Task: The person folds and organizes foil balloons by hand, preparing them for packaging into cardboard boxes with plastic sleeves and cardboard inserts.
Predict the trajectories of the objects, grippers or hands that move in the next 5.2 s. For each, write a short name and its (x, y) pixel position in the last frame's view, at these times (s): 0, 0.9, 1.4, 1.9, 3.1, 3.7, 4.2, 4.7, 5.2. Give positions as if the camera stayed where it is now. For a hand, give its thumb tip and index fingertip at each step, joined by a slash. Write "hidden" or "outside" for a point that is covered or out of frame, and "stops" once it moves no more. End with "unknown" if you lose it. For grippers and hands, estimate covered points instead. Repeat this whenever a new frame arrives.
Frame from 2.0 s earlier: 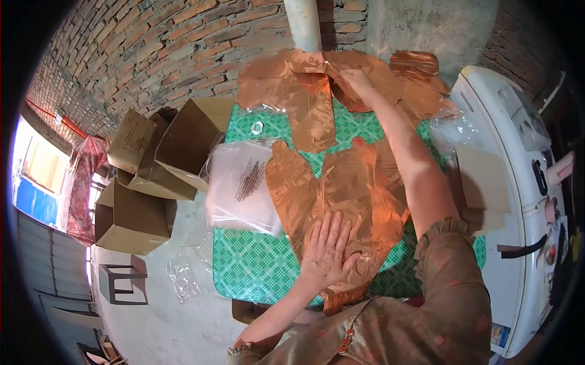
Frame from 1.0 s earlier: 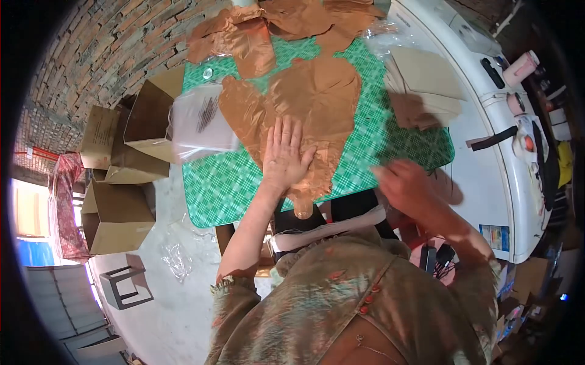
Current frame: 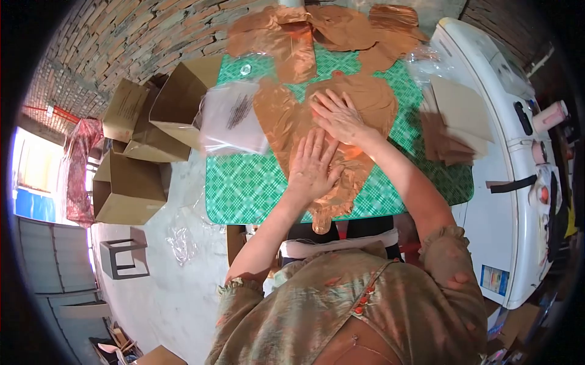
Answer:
copper foil balloon: (326, 141) (325, 144) (337, 143) (338, 145) (340, 147) stops
left hand: (342, 167)/(335, 138) (272, 148)/(275, 145) (293, 115)/(283, 100) (322, 139)/(314, 114) (326, 129)/(317, 108) (327, 133)/(318, 111) (330, 132)/(322, 105) (339, 128)/(333, 104) (342, 130)/(334, 107)
right hand: (317, 119)/(312, 101) (318, 120)/(315, 100) (323, 119)/(317, 102) (325, 121)/(319, 104) (327, 114)/(324, 99) (311, 120)/(307, 102) (336, 106)/(333, 86) (333, 104)/(332, 86) (381, 94)/(381, 87)

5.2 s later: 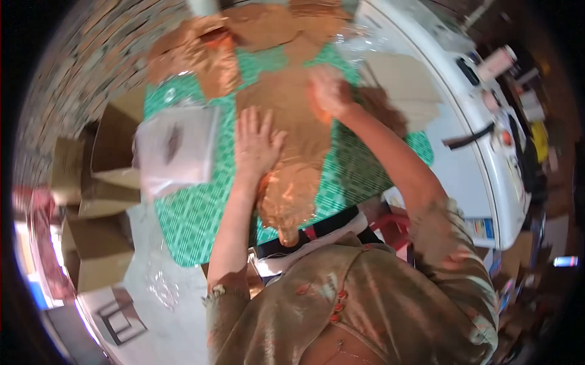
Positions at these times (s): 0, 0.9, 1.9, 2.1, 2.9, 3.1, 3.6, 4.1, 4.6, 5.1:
copper foil balloon: (288, 146) (289, 145) (277, 153) stops
left hand: (282, 133)/(268, 111) (283, 133)/(270, 110) (273, 137)/(262, 119) (274, 136)/(263, 117) (270, 134)/(256, 109) (261, 129)/(247, 107) (291, 144)/(270, 119) (290, 143)/(268, 118) (288, 143)/(269, 119) (279, 138)/(269, 116)
right hand: (314, 84)/(313, 77) (313, 82)/(322, 80) (263, 81)/(264, 87) (292, 86)/(292, 76) (275, 115)/(272, 94) (276, 116)/(270, 95) (279, 115)/(269, 96) (274, 93)/(270, 74) (292, 120)/(281, 99) (316, 154)/(307, 130)

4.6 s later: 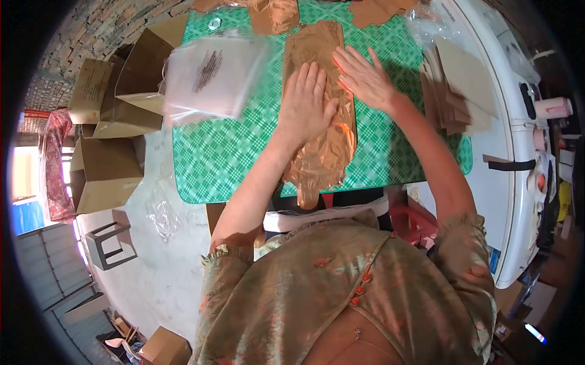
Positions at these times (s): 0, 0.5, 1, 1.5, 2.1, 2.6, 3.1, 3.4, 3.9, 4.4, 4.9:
left hand: (335, 99)/(321, 69) (327, 92)/(322, 65) (332, 94)/(329, 69) (336, 98)/(332, 72) (335, 97)/(330, 70) (335, 98)/(332, 72) (337, 100)/(334, 74) (341, 108)/(342, 80) stops
right hand: (344, 77)/(337, 53) (361, 120)/(359, 93) (352, 129)/(350, 99) (349, 130)/(349, 99) (355, 141)/(356, 110) (344, 150)/(346, 116) (342, 162)/(339, 125) (341, 162)/(338, 124) (343, 187)/(337, 149) (338, 106)/(337, 84) (336, 49)/(334, 35)

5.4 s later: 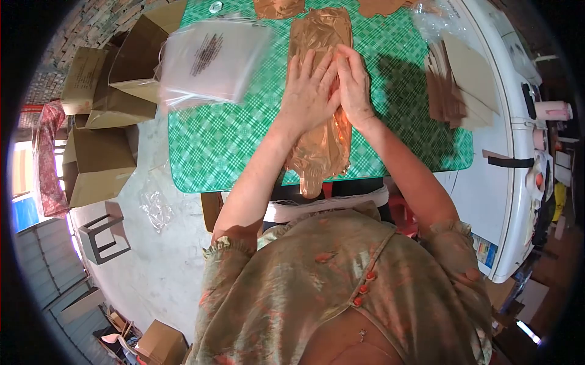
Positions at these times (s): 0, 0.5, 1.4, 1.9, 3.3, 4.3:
left hand: (342, 90)/(337, 60) (287, 82)/(293, 62) (304, 137)/(299, 105) (303, 109)/(303, 83) (303, 109)/(305, 84) (329, 80)/(333, 55)
right hand: (341, 58)/(339, 47) (326, 67)/(320, 57) (304, 81)/(308, 59) (306, 79)/(311, 57) (343, 95)/(336, 66) (341, 105)/(335, 73)

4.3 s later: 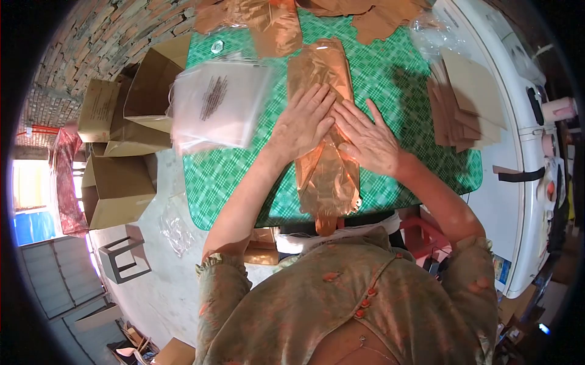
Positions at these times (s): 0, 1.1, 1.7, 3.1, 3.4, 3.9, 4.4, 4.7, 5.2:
copper foil balloon: (324, 130) (324, 133) (323, 139) (323, 136) (324, 133) (329, 148) (335, 181) (330, 138) (331, 123)
left hand: (331, 120)/(333, 93) (330, 119)/(333, 93) (330, 119)/(332, 93) (330, 120)/(331, 93) (328, 120)/(331, 93) (331, 138)/(338, 113) (331, 167)/(335, 141) (302, 140)/(317, 140) (312, 143)/(317, 140)
right hand: (344, 144)/(336, 111) (355, 197)/(350, 164) (335, 216)/(326, 204) (359, 162)/(344, 145) (342, 159)/(329, 147) (350, 176)/(333, 166) (358, 214)/(341, 199) (365, 164)/(352, 138) (345, 126)/(340, 125)

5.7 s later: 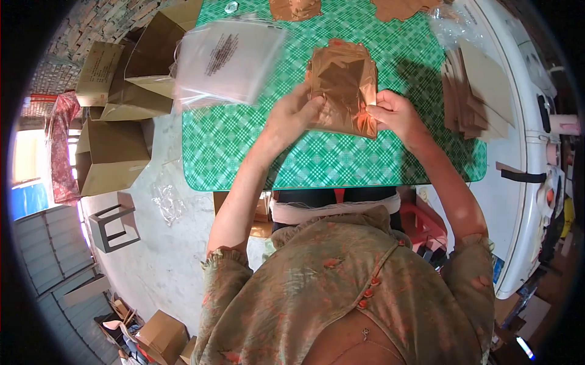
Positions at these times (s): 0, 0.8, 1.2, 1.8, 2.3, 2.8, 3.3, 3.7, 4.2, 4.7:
left hand: (319, 97)/(318, 84) (306, 122)/(299, 126) (307, 119)/(300, 125) (349, 121)/(353, 87) (350, 119)/(352, 87) (350, 121)/(355, 92) (357, 123)/(359, 88) (359, 125)/(360, 91) (360, 125)/(359, 89) (361, 124)/(358, 85)
right hand: (368, 107)/(364, 104) (364, 103)/(366, 104) (364, 101)/(368, 102) (363, 98)/(368, 99) (376, 125)/(384, 116) (369, 132)/(371, 138) (372, 130)/(375, 136) (374, 115)/(380, 118) (375, 81)/(373, 78) (359, 110)/(360, 77)

